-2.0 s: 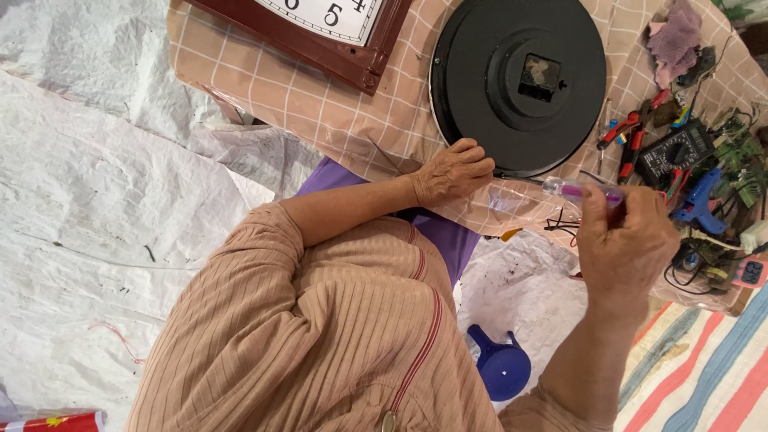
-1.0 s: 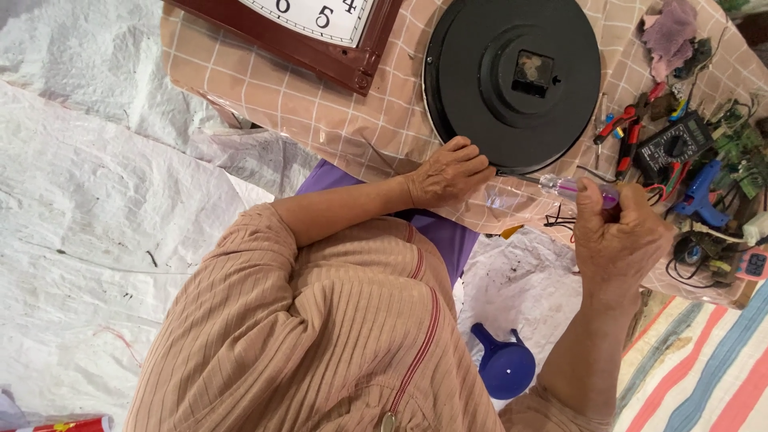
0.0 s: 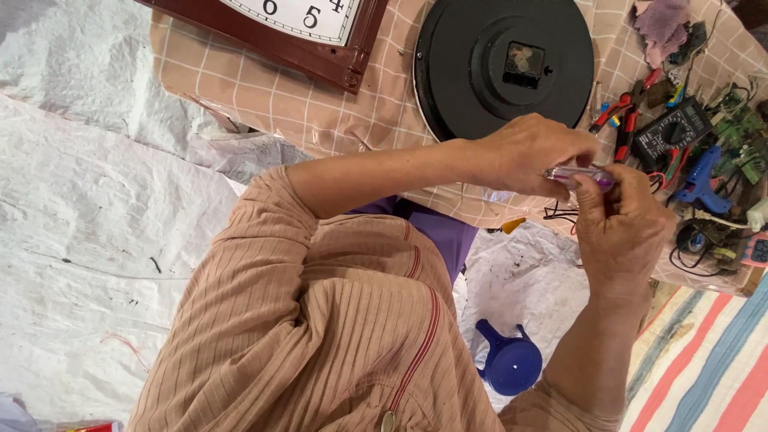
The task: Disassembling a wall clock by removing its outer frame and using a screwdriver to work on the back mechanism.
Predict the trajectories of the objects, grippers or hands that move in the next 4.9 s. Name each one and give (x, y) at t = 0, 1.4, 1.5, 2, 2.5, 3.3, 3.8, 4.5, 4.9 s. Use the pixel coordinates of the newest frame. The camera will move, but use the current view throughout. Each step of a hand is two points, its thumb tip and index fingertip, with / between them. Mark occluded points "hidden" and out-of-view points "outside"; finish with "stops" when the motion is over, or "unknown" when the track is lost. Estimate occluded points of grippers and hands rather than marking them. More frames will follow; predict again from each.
left hand: (573, 196)/(579, 168) (581, 199)/(595, 176) (577, 196)/(598, 178) (578, 200)/(594, 181) (588, 204)/(590, 180) (570, 197)/(586, 179) (576, 189)/(602, 177) (570, 200)/(597, 179) (568, 194)/(592, 178)
right hand: (582, 173)/(601, 170) (587, 187)/(617, 154) (594, 183)/(607, 161) (589, 188)/(619, 157) (589, 182)/(619, 175) (598, 178)/(612, 164) (607, 180)/(617, 158) (597, 173)/(620, 183) (600, 180)/(616, 165)

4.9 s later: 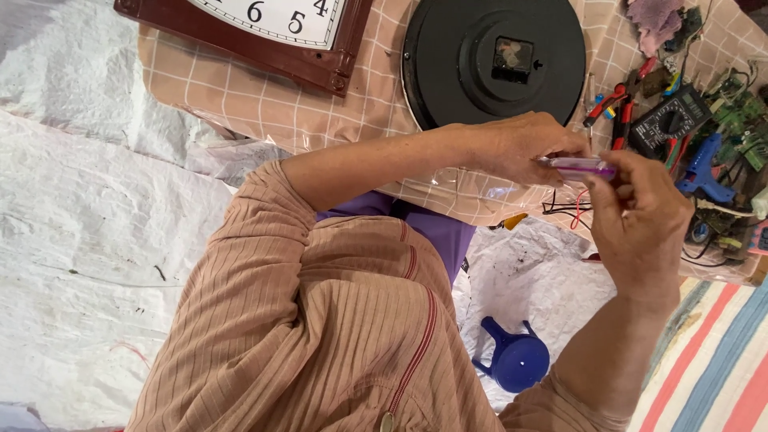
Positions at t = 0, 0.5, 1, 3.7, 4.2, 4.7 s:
purple-handled screwdriver: (557, 164) (558, 168) (559, 169) (551, 169) (545, 155) (546, 167)
right hand: (591, 173)/(607, 157) (588, 177)/(601, 153) (583, 180)/(615, 155) (578, 163)/(608, 189) (578, 166)/(603, 133) (575, 163)/(607, 162)

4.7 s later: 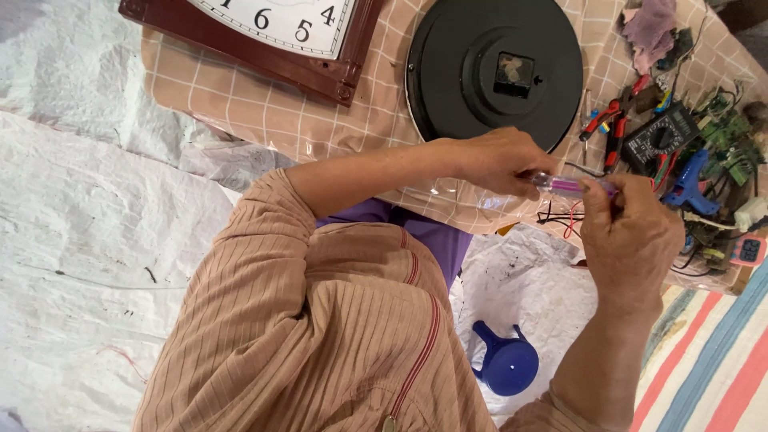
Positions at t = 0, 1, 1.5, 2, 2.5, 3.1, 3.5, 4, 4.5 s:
purple-handled screwdriver: (550, 182) (542, 191) (556, 200) (546, 197) (539, 201) (637, 234) (620, 210) (577, 120) (563, 118)
left hand: (534, 194)/(536, 183) (526, 179)/(546, 162) (486, 132)/(503, 108) (490, 179)/(489, 174) (486, 164)/(479, 176) (495, 163)/(484, 172) (496, 154)/(498, 145) (404, 54)/(407, 19) (402, 49)/(408, 21)
right hand: (579, 180)/(609, 180) (548, 186)/(576, 184) (581, 199)/(600, 203) (553, 195)/(578, 197) (549, 211)/(566, 202) (664, 270)/(677, 258) (579, 232)/(587, 230) (550, 144)/(572, 137) (538, 144)/(558, 141)

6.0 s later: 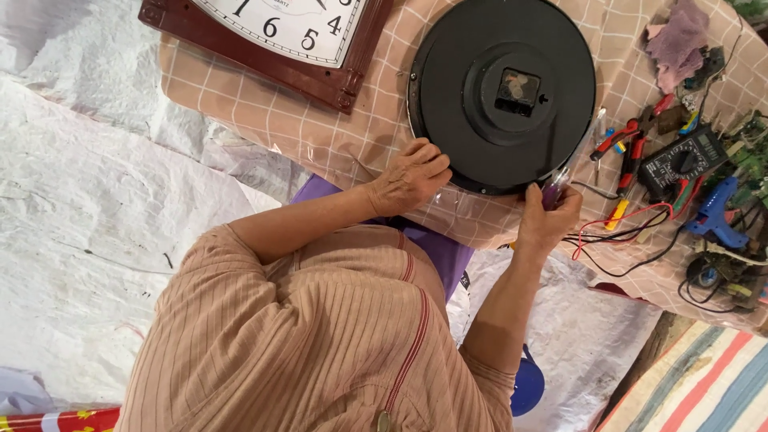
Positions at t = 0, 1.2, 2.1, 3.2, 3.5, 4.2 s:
purple-handled screwdriver: (569, 166) (572, 136) (390, 72) (390, 81) stops
left hand: (449, 172)/(445, 177) (454, 174)/(444, 182) (438, 189)/(442, 178) (473, 171)/(474, 165) (471, 169)/(475, 169) (474, 172)/(475, 173)
right hand: (533, 189)/(553, 189) (544, 161)/(566, 154) (387, 109)/(382, 70) (547, 183)/(554, 183) stops

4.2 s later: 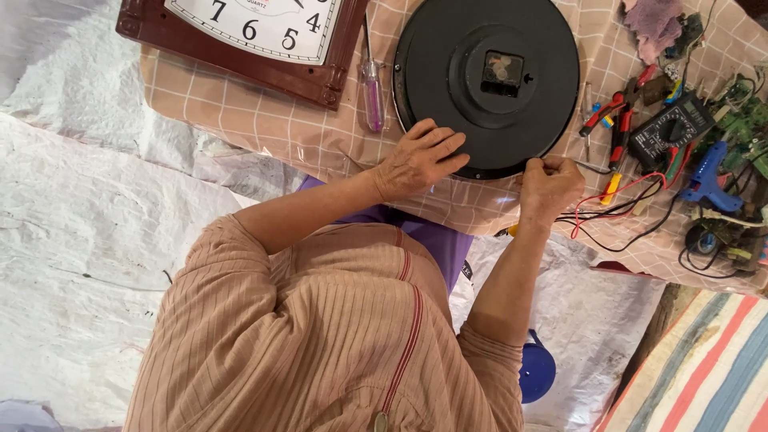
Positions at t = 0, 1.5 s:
left hand: (461, 158)/(463, 159) (471, 171)/(464, 176)
right hand: (541, 164)/(543, 161) (496, 178)/(491, 179)

